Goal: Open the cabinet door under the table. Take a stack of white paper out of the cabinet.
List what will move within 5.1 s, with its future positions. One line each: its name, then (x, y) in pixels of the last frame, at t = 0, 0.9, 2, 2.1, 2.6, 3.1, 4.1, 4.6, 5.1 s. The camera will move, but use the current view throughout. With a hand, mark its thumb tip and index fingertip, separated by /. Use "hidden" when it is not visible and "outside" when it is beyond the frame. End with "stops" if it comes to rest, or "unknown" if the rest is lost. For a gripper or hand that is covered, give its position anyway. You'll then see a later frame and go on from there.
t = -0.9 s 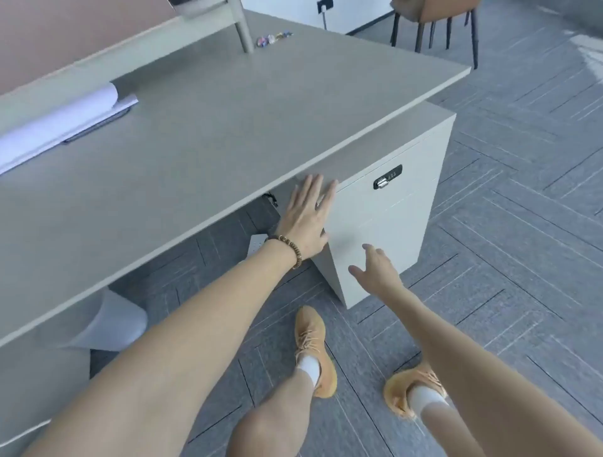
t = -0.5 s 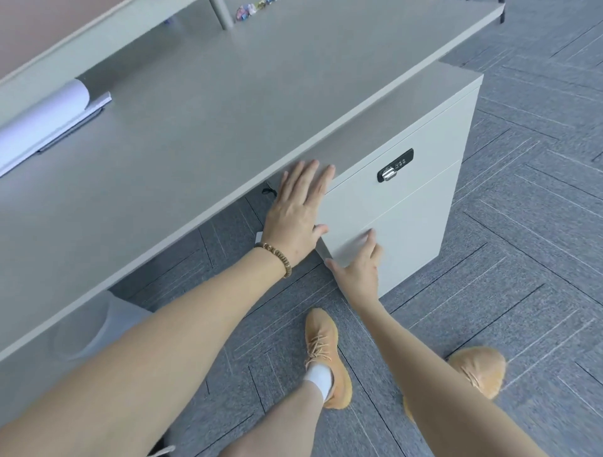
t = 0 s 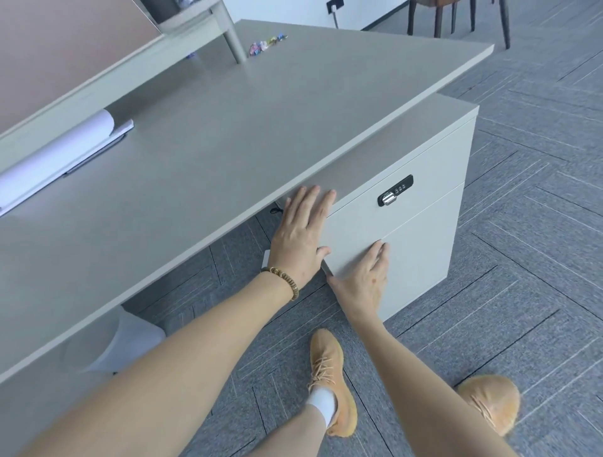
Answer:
gray cabinet door: (413, 250) (466, 284) (512, 274) (539, 270) stops
stack of white paper: hidden (377, 275) (377, 275) (377, 275) (377, 275) (377, 275) (393, 284) (393, 290) (409, 305)
left hand: (328, 250)/(327, 191) (349, 269)/(319, 203) (359, 261)/(322, 206) (363, 262)/(328, 209) (402, 301)/(382, 285) (389, 306)/(361, 294) (407, 319)/(373, 312) (390, 312)/(386, 322) (404, 333)/(398, 328)
right hand: (325, 274)/(381, 243) (515, 358)/(502, 303) (497, 282)/(546, 244) (485, 280)/(524, 240) (442, 285)/(453, 270) (412, 292)/(422, 281) (427, 303)/(434, 298) (420, 296)/(427, 296) (440, 317)/(443, 313)

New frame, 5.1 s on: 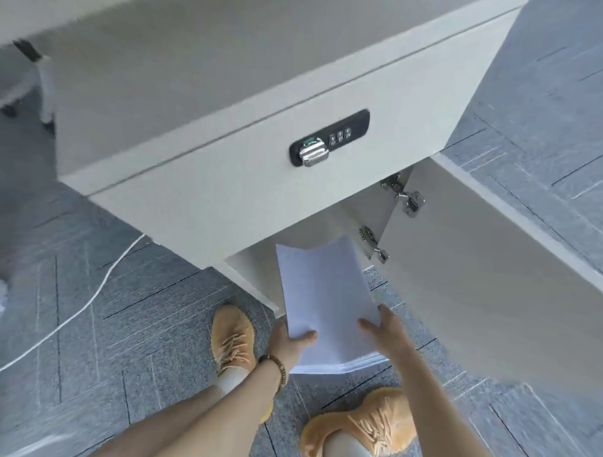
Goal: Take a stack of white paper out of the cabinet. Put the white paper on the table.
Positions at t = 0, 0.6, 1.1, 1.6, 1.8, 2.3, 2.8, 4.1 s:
stack of white paper: (327, 304) outside hidden hidden hidden hidden hidden outside
left hand: (314, 339)/(308, 330) outside unknown
right hand: (361, 323)/(366, 316) outside unknown

